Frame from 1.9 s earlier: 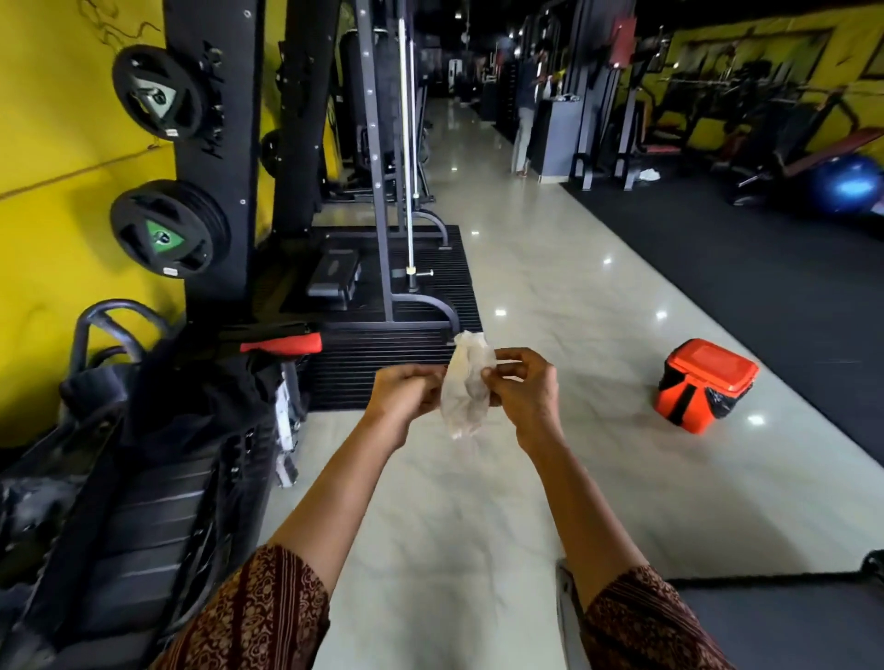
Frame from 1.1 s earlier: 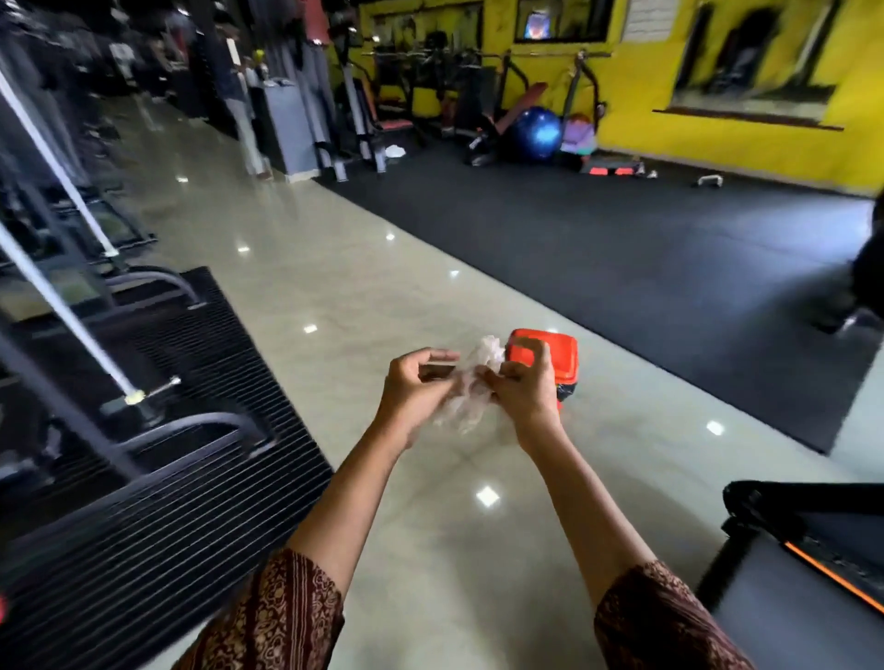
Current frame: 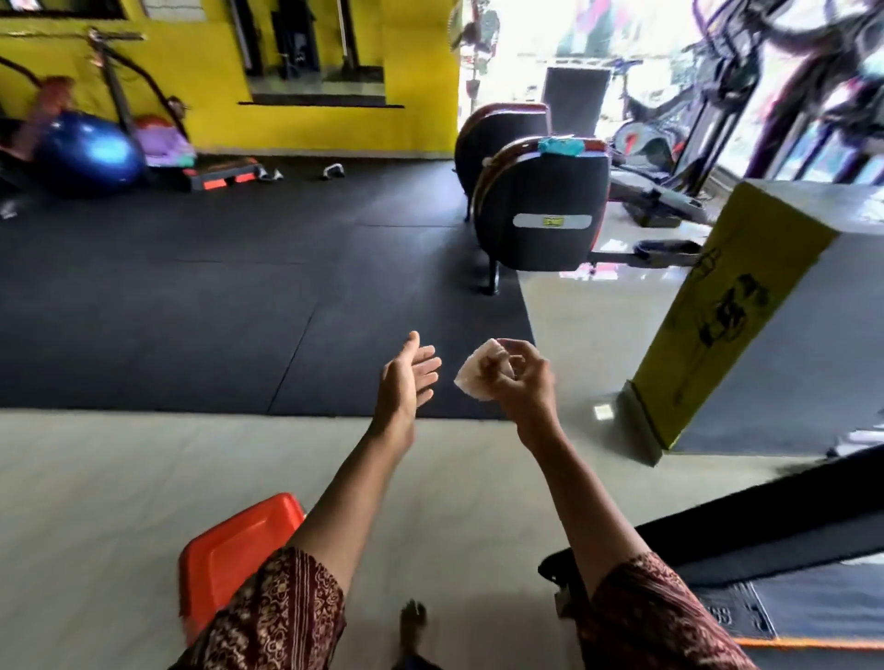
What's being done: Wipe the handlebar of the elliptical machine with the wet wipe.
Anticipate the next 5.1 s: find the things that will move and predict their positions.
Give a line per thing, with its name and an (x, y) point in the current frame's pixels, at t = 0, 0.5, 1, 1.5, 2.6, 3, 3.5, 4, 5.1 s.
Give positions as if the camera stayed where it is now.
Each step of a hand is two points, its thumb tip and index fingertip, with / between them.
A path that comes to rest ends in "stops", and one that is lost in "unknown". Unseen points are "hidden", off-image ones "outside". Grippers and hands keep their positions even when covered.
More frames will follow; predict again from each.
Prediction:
white wet wipe: (479, 370) (566, 240) (643, 189) (687, 171) (834, 148) outside outside outside outside
left hand: (419, 330)/(442, 344) (521, 207)/(537, 219) (615, 157)/(630, 167) (671, 140)/(683, 148) (821, 123)/(830, 129) outside outside outside outside
right hand: (488, 355)/(491, 344) (573, 238)/(577, 230) (651, 184)/(654, 181) (692, 163)/(697, 164) (844, 140)/(848, 140) outside outside outside outside

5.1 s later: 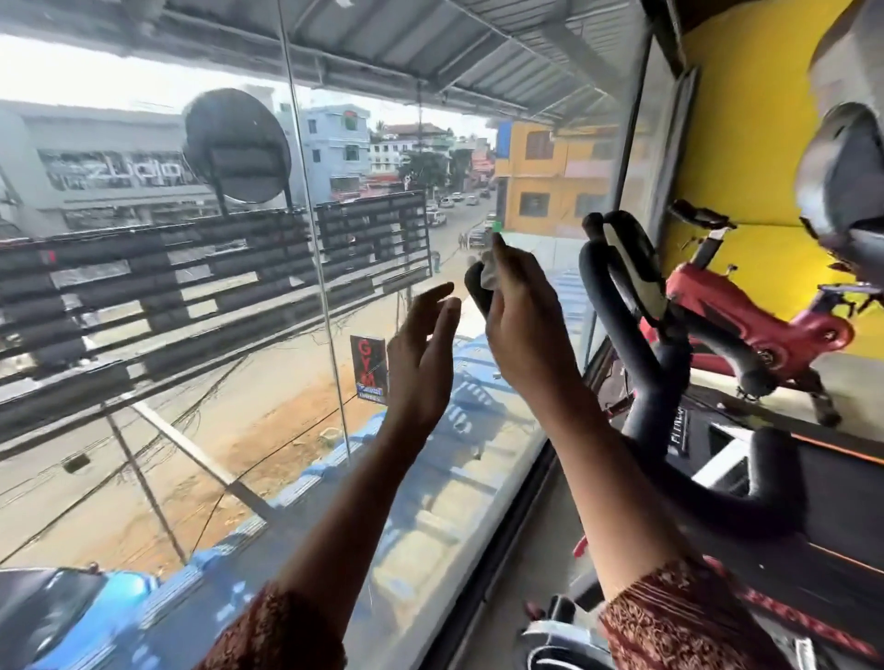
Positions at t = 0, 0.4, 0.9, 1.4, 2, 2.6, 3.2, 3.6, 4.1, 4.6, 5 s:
white wet wipe: (489, 272) (487, 302) (494, 309) (600, 456) (741, 486) (753, 501) (754, 424) (784, 493) (794, 579) (742, 496) (745, 494)
left hand: (459, 300)/(463, 290) (472, 283)/(479, 254) (473, 298)/(482, 261) (550, 385)/(557, 350) (708, 488)/(694, 459) (718, 487)/(694, 468) stops
right hand: (500, 282)/(499, 235) (504, 327)/(495, 284) (515, 336)/(522, 298) (602, 453)/(621, 424) (752, 498)/(729, 474) (765, 515)/(723, 502) (757, 442)/(721, 429) (790, 503)/(803, 457) (817, 538)/(776, 542) (771, 513)/(729, 490) (756, 500)/(726, 500)

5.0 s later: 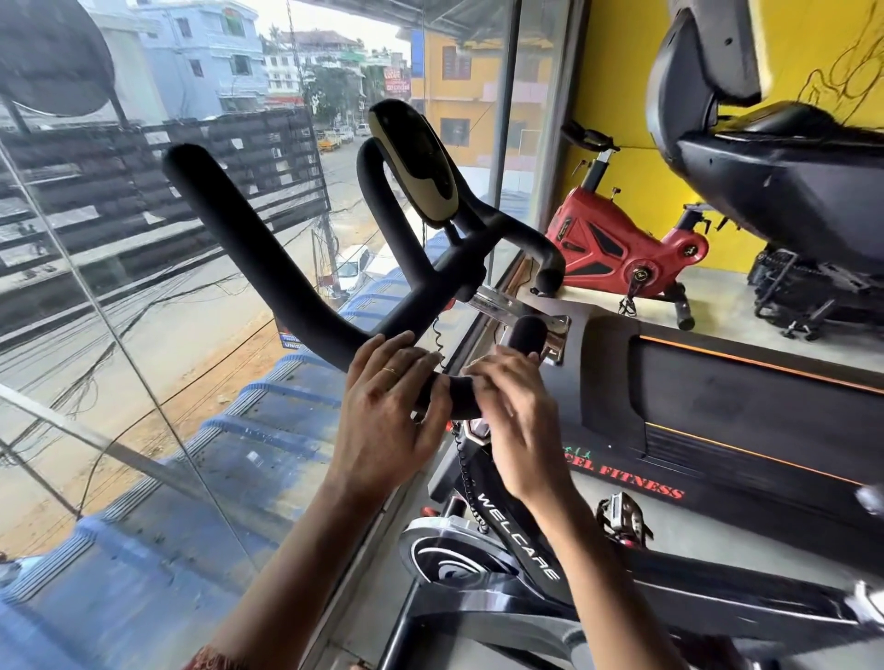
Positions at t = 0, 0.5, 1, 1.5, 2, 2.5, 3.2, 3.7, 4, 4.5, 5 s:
white wet wipe: (467, 372) (468, 369) (403, 383) (288, 311) (271, 281) (243, 238) (411, 332) (467, 369) (489, 364) (518, 336) (486, 364)
left hand: (437, 368)/(437, 357) (434, 371)/(434, 351) (360, 340)/(351, 305) (244, 258)/(257, 224) (196, 173)/(197, 133) (160, 162)/(179, 128) (296, 295)/(304, 258) (375, 333)/(377, 333) (376, 333)/(380, 334) (373, 335)/(377, 336) (388, 332)/(397, 325)
right hand: (484, 377)/(466, 381) (463, 391)/(451, 369) (421, 391)/(425, 351) (303, 301)/(307, 262) (286, 301)/(275, 265) (269, 271)/(256, 225) (381, 363)/(417, 335) (475, 374)/(471, 351) (491, 364)/(477, 349) (517, 338)/(528, 319) (493, 341)/(490, 322)

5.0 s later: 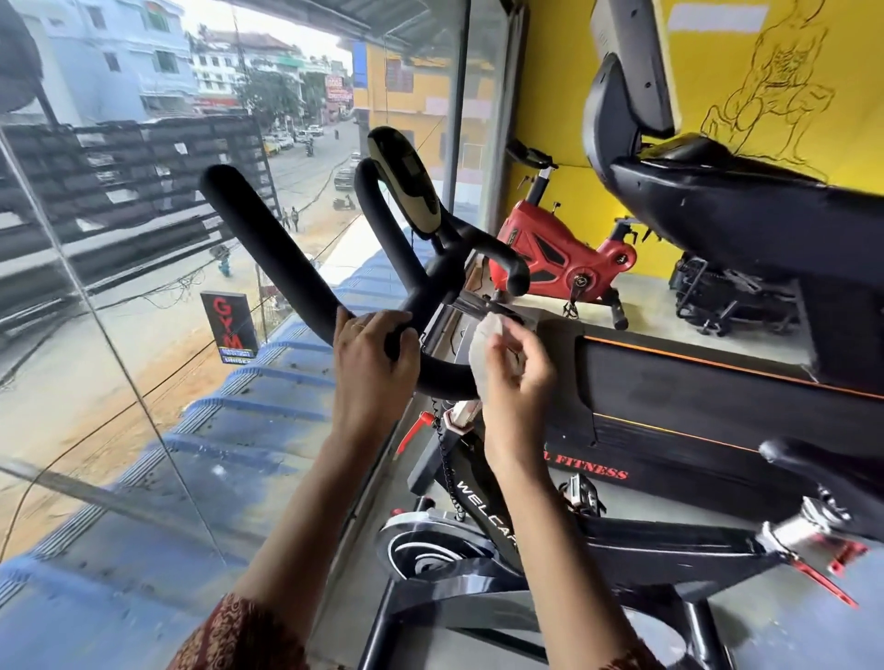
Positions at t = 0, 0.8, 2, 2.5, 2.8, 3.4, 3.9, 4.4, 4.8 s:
white wet wipe: (488, 351) (564, 240) (392, 134) (388, 156) (435, 204) (464, 225) (486, 241) (502, 248) (515, 253)
left hand: (405, 327)/(407, 323) (526, 213)/(519, 218) (395, 160)/(398, 159) (391, 155)/(404, 151) (402, 151)/(414, 149) (426, 183)/(426, 177) (485, 234)/(471, 226) (509, 265)/(500, 258) (517, 272)/(515, 262)
right hand: (492, 332)/(490, 317) (570, 221)/(559, 226) (397, 143)/(385, 134) (401, 164)/(387, 155) (439, 199)/(428, 199) (428, 192)/(423, 199) (495, 248)/(479, 239) (520, 256)/(504, 265) (527, 268)/(506, 257)

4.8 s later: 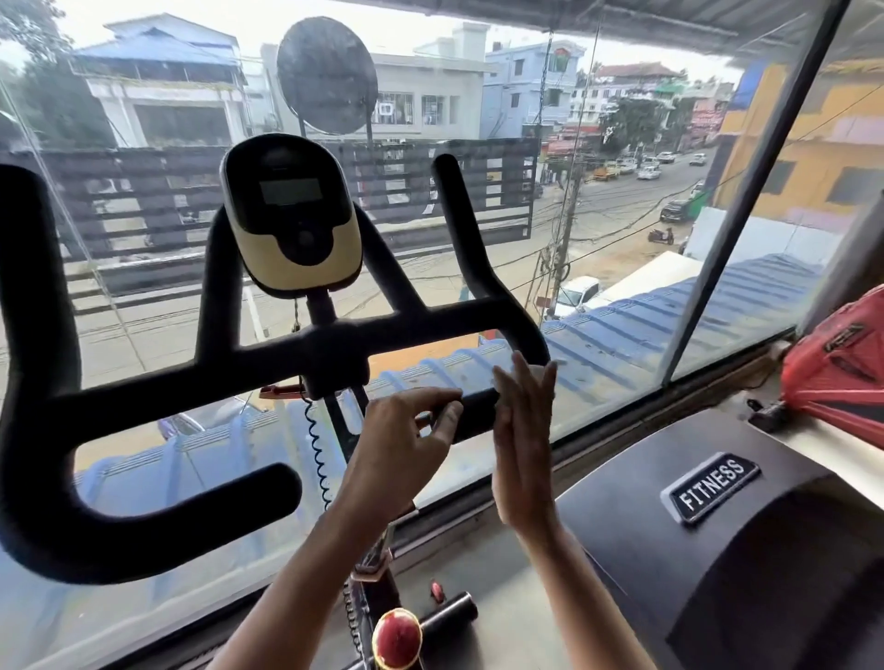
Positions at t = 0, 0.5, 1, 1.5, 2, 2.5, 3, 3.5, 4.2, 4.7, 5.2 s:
white wet wipe: (526, 366) (532, 391) hidden hidden hidden (510, 231) (458, 211) (474, 242) (500, 292) (492, 402) (473, 406)
left hand: (454, 401)/(465, 382) (448, 400)/(463, 387) (452, 394)/(454, 366) (496, 383)/(501, 374) (491, 289)/(474, 292) (468, 224)/(460, 222) (438, 163)/(454, 176) (435, 169)/(446, 170) (501, 285)/(501, 288) (470, 403)/(481, 409) (462, 399)/(469, 385)
right hand: (504, 400)/(501, 365) (507, 410)/(540, 381) (495, 372)/(479, 377) (518, 396)/(508, 365) (499, 285)/(487, 280) (510, 223)/(503, 236) (457, 204)/(456, 214) (447, 227)/(439, 217) (503, 300)/(496, 308) (496, 406)/(482, 399) (477, 406)/(483, 380)

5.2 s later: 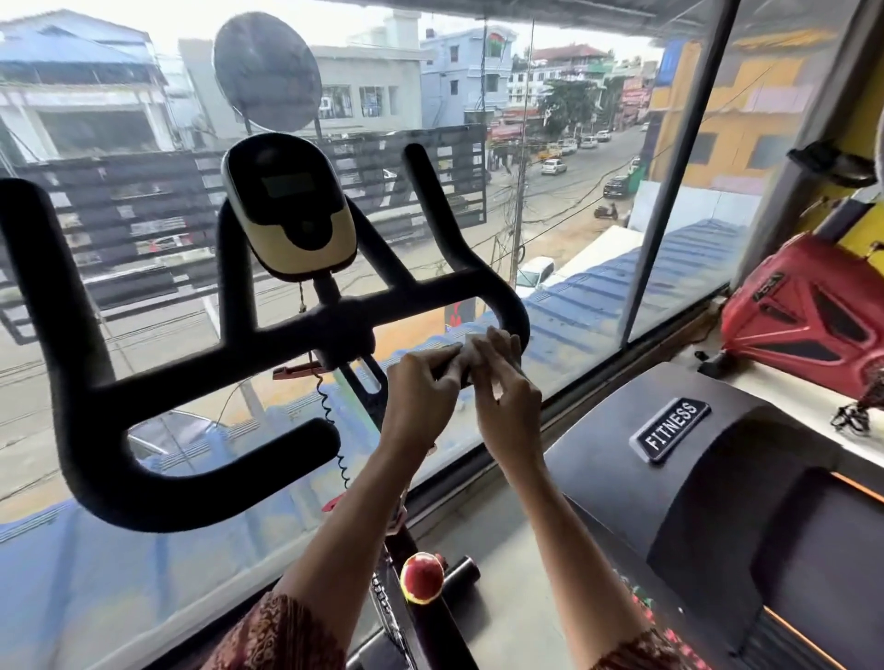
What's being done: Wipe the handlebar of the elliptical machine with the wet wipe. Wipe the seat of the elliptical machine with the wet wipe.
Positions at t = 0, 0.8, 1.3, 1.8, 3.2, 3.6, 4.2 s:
white wet wipe: (470, 359) (391, 398) hidden hidden outside hidden outside
left hand: (461, 352)/(465, 341) (345, 385)/(353, 347) (114, 522)/(144, 453) (127, 513)/(134, 451) outside outside outside
right hand: (474, 357)/(475, 338) (385, 408)/(404, 375) (140, 493)/(181, 470) (150, 533)/(172, 462) outside unknown

